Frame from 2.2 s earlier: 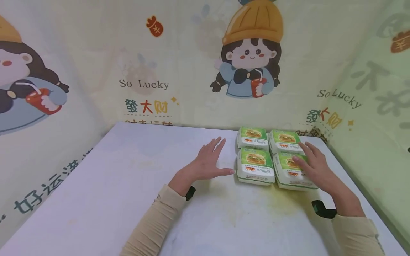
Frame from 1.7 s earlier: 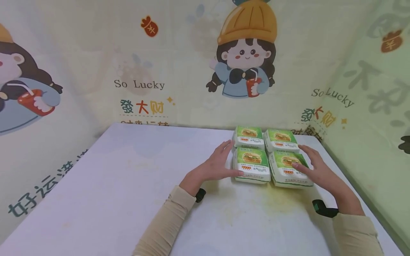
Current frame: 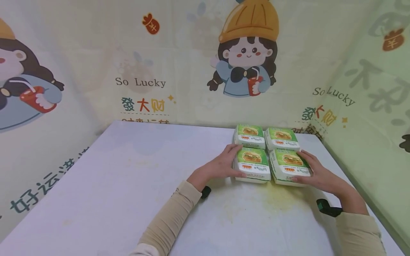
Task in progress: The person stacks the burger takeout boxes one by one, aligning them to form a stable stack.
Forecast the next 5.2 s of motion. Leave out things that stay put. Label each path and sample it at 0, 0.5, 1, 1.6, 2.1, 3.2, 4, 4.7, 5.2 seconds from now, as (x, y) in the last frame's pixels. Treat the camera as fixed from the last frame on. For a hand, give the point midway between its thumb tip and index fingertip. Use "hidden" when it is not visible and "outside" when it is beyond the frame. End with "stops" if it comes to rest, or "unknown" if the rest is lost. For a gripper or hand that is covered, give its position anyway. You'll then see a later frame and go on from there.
green and white burger box: (252, 164) (245, 165) (230, 159) (216, 160) (210, 163) (207, 170) stops
green and white burger box: (290, 167) (290, 167) (290, 167) (290, 168) (289, 167) (286, 165) (275, 157) (257, 151) (249, 150)
left hand: (245, 160) (238, 162) (224, 158) (211, 157) (206, 159) stops
right hand: (297, 165) (297, 165) (297, 165) (298, 166) (297, 167) (294, 164) (281, 155) (262, 148) (253, 148)

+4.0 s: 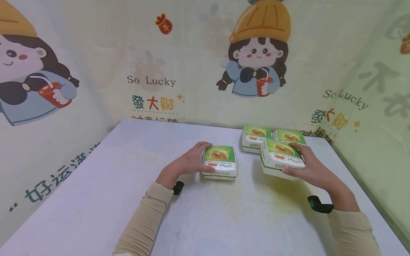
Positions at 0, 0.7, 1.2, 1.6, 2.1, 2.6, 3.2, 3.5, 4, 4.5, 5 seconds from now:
green and white burger box: (283, 159) (264, 152) (257, 150) (249, 150) (241, 151) (227, 151) (224, 150) stops
left hand: (214, 158) (213, 158) (214, 157) (213, 158) (213, 157) (213, 156) (214, 155) (214, 155) (208, 149) (213, 144) (213, 145)
right hand: (289, 157) (270, 150) (261, 149) (253, 150) (245, 152) (231, 151) (227, 151) (226, 151) (227, 151) (230, 151) (251, 139)

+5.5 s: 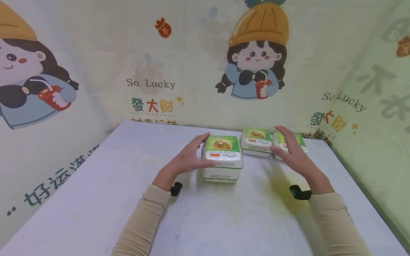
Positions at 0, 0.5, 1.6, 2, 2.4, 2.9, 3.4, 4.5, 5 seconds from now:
green and white burger box: (290, 146) (290, 146) (288, 146) (288, 146) (289, 149) (290, 151) (291, 152) (289, 140) (279, 136)
right hand: (274, 136) (286, 138) unknown

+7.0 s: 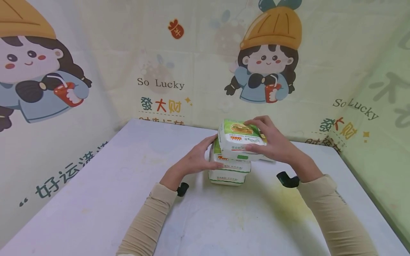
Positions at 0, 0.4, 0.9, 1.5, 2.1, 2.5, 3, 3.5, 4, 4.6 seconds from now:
green and white burger box: (265, 154) (265, 154) (265, 154) (265, 154) (265, 154) (265, 154) (265, 154) (265, 154) (265, 154) (265, 143)
left hand: (222, 150) (222, 148) (221, 146) (220, 135) (221, 131) (223, 134) stops
right hand: (245, 135) (241, 134) (241, 134) (241, 135) (243, 135) (256, 127) (270, 124) (273, 130) (270, 137) (265, 143)

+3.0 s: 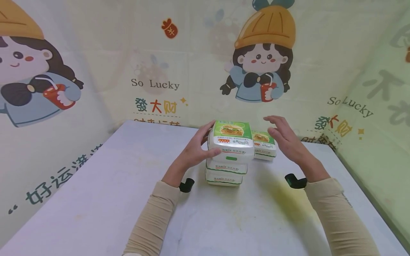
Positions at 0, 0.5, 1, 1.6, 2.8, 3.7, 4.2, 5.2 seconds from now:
green and white burger box: (263, 145) (263, 145) (263, 145) (261, 144) (260, 147) (262, 145) (264, 141) (267, 131)
right hand: (266, 124) (269, 129) (266, 136) (262, 142) (264, 145) (266, 143) (270, 138) (277, 128)

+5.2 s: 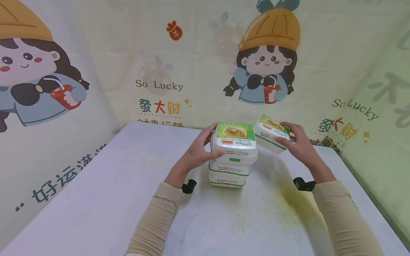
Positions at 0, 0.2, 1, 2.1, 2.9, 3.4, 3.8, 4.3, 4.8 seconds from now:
green and white burger box: (272, 133) (273, 132) (279, 125) (272, 119) (257, 120) (249, 122) (244, 123) (242, 122) (240, 122)
right hand: (280, 130) (282, 128) (288, 119) (282, 111) (266, 115) (258, 116) (253, 118) (251, 116) (249, 117)

